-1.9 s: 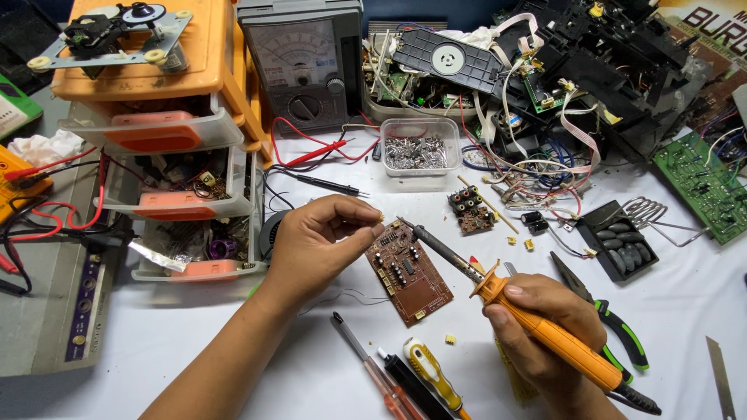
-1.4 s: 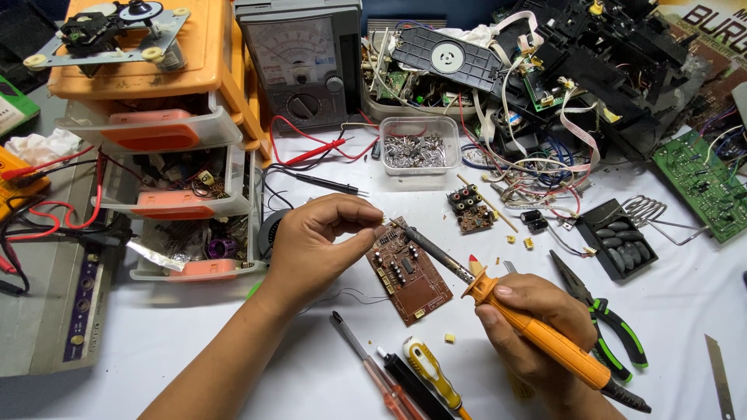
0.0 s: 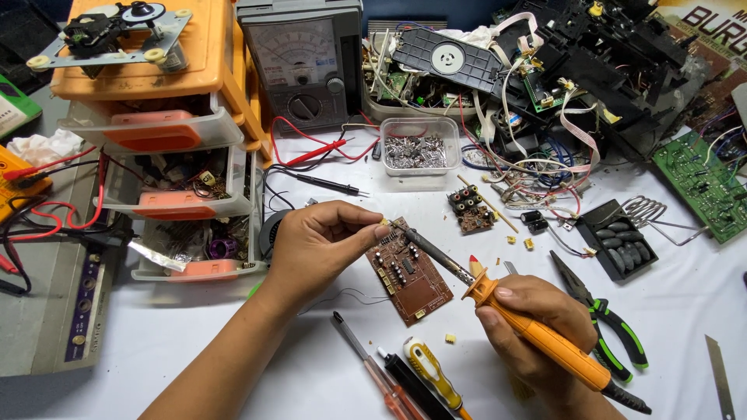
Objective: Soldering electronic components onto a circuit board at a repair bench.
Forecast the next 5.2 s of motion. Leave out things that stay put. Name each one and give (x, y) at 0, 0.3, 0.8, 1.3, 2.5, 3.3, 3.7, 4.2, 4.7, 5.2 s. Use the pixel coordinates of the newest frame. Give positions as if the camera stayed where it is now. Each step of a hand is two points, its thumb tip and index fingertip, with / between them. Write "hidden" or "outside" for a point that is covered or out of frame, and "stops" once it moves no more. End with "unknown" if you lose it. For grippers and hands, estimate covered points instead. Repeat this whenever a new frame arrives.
orange soldering iron: (517, 317) (517, 317) (516, 318) (518, 317) outside outside stops
small yellow connector: (385, 222) (385, 222) (385, 221) (386, 221) (369, 209) (369, 209) (375, 215) (373, 223) (400, 254) (422, 280)
left hand: (385, 229)/(380, 222) (383, 228)/(381, 222) (384, 228)/(380, 222) (384, 228)/(380, 222) (369, 218)/(364, 208) (371, 220)/(366, 210) (373, 223)/(373, 201) (374, 230)/(372, 208) (378, 235)/(382, 215) (379, 244)/(373, 236)
right hand: (485, 309)/(504, 296) (485, 310)/(503, 294) (485, 310)/(503, 295) (488, 309)/(505, 294) outside (735, 283)/outside (546, 286)/(567, 273) (381, 236)/(373, 218) (421, 267)/(421, 258) (428, 284)/(425, 277)

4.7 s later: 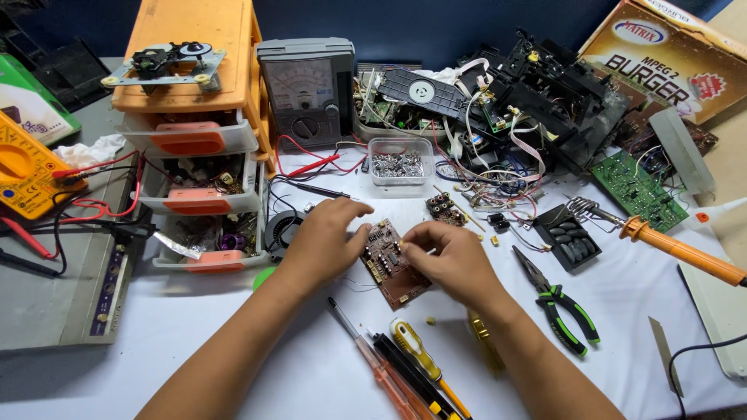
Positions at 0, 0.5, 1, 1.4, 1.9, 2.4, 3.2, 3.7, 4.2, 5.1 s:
brown circuit board with green underside: (391, 264) (391, 264) (400, 239) (416, 244) (423, 245) (422, 246) (420, 244) (428, 244) (425, 245) (420, 242)
small yellow connector: (385, 237) (404, 263) (433, 237) (431, 235) (432, 239) (430, 241) (428, 241) (435, 250) hidden hidden
left hand: (367, 226)/(371, 210) (368, 233)/(363, 230) (385, 224)/(387, 219) (412, 243)/(410, 238) (418, 248)/(417, 247) (421, 251)/(418, 250) (420, 250)/(418, 251) (418, 250)/(424, 246) (418, 249)/(430, 250) (419, 254)/(428, 254)
right hand: (403, 248)/(403, 242) (410, 265)/(407, 261) (433, 243)/(434, 235) (431, 240)/(433, 238) (432, 239)/(432, 244) (430, 242)/(430, 247) (428, 241)/(427, 239) (439, 246)/(444, 242) (437, 250)/(447, 234) (438, 256)/(441, 248)

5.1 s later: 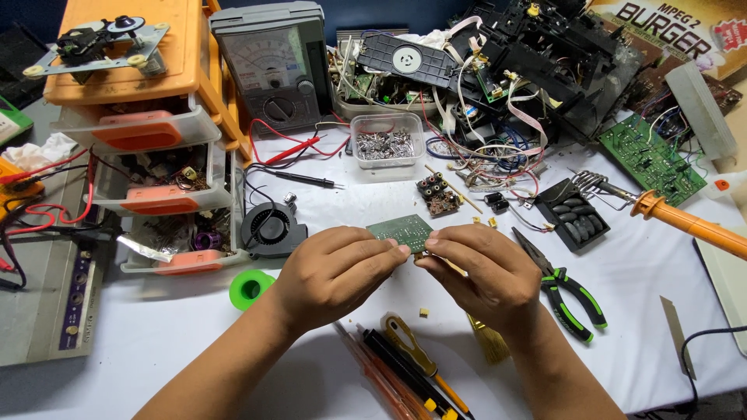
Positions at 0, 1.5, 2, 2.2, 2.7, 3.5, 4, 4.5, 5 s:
brown circuit board with green underside: (404, 236) (402, 238) (402, 242) (403, 242) (398, 231) (405, 253) (318, 238) (284, 245) (237, 250)
small yellow connector: hidden hidden hidden hidden hidden (420, 227) (293, 189) (239, 208) (184, 216)
left hand: (400, 252)/(409, 253) (400, 257)/(407, 261) (400, 260)/(407, 265) (402, 259)/(409, 260) (399, 263)/(409, 262) (401, 242)/(403, 210) (279, 201)/(285, 192) (227, 219)/(234, 207) (173, 234)/(193, 210)
right hand: (421, 253)/(424, 244) (425, 260)/(423, 253) (423, 262)/(423, 255) (423, 266)/(426, 248) (430, 262)/(428, 250) (420, 244)/(427, 204) (459, 214)/(455, 182) (526, 263)/(503, 249) (492, 322)/(479, 303)

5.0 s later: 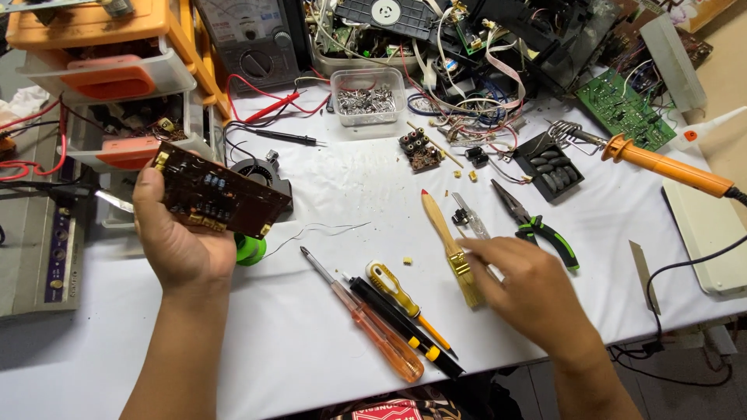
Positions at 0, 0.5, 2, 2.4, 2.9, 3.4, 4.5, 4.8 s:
brown circuit board with green underside: (219, 195) (225, 195) (344, 203) (347, 207) (344, 210) (342, 216) (352, 221) (350, 208)
small yellow connector: (162, 157) (171, 154) (358, 177) (365, 188) (364, 191) (361, 198) (365, 214) (366, 215)
thin wooden stick: (465, 237) (465, 237) (418, 197) (415, 218) (406, 229) (401, 240) (405, 261) (410, 256)
left hand: (153, 173)/(172, 154) (156, 171)/(174, 151) (350, 194)/(351, 179) (358, 208)/(355, 188) (356, 214)/(343, 197) (355, 219)/(341, 214) (356, 236)/(344, 228) (357, 232)/(339, 230)
right hand: (470, 260)/(458, 243) (489, 221)/(486, 197) (383, 197)/(388, 188) (381, 213)/(389, 210) (373, 220)/(383, 219) (372, 229)/(381, 231) (375, 244)/(388, 252) (383, 244)/(396, 246)

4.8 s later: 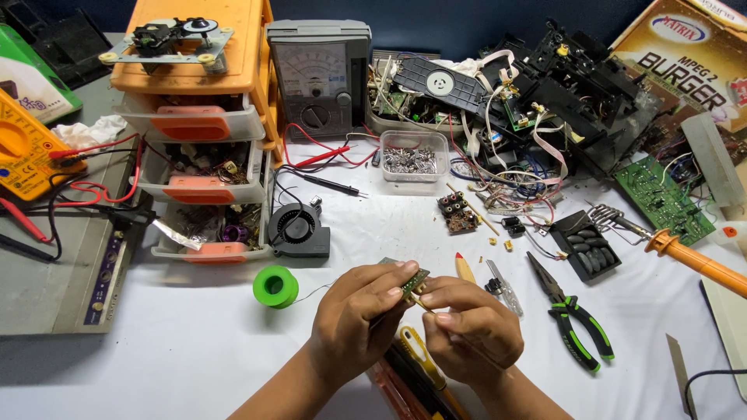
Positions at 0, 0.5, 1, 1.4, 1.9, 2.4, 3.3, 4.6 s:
brown circuit board with green underside: (404, 279) (358, 259) (349, 247) (386, 274) (404, 279) (406, 278) (408, 277) (417, 281)
small yellow connector: (419, 288) (376, 243) (358, 222) (406, 262) (427, 261) (430, 259) (427, 256) (429, 265)
thin wooden stick: (460, 337) (517, 285) (450, 286) (476, 297) stops
left hand: (408, 304)/(392, 301) (374, 258)/(362, 243) (352, 237)/(341, 226) (394, 281)/(389, 265) (414, 312)/(412, 271) (414, 323)/(416, 268) (426, 324)/(417, 268) (431, 337)/(418, 279)
right hand: (428, 316)/(444, 323) (492, 259)/(449, 252) (456, 252)/(438, 235) (402, 285)/(407, 270) (422, 282)/(425, 268) (427, 282)/(430, 267) (427, 279)/(429, 264) (430, 286)/(432, 274)

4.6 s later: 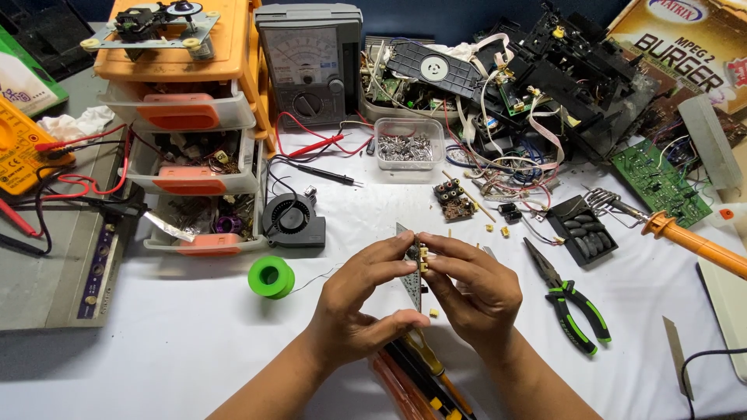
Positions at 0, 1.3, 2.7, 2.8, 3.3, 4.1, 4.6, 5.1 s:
brown circuit board with green underside: (412, 268) (417, 258) (393, 247) (391, 242) (380, 236) (369, 233) (367, 234) (386, 246)
small yellow connector: (424, 252) (424, 262) (396, 226) (387, 220) (377, 214) (372, 215) (370, 216) (387, 233)
thin wooden stick: (471, 282) (471, 282) (471, 282) (471, 282) (471, 282) (474, 292) (440, 292) (472, 287)
left hand: (427, 324)/(412, 266) (421, 321)/(412, 273) (392, 268)/(386, 223) (373, 253)/(371, 218) (361, 246)/(362, 212) (353, 246)/(357, 211) (350, 247)/(356, 212) (369, 265)/(372, 226)
right hand: (426, 273)/(428, 261) (426, 280)/(431, 270) (420, 263)/(428, 237) (443, 245)/(450, 215) (455, 287)/(451, 273) (486, 273)/(475, 243) (440, 281)/(429, 268) (423, 253)/(426, 244)

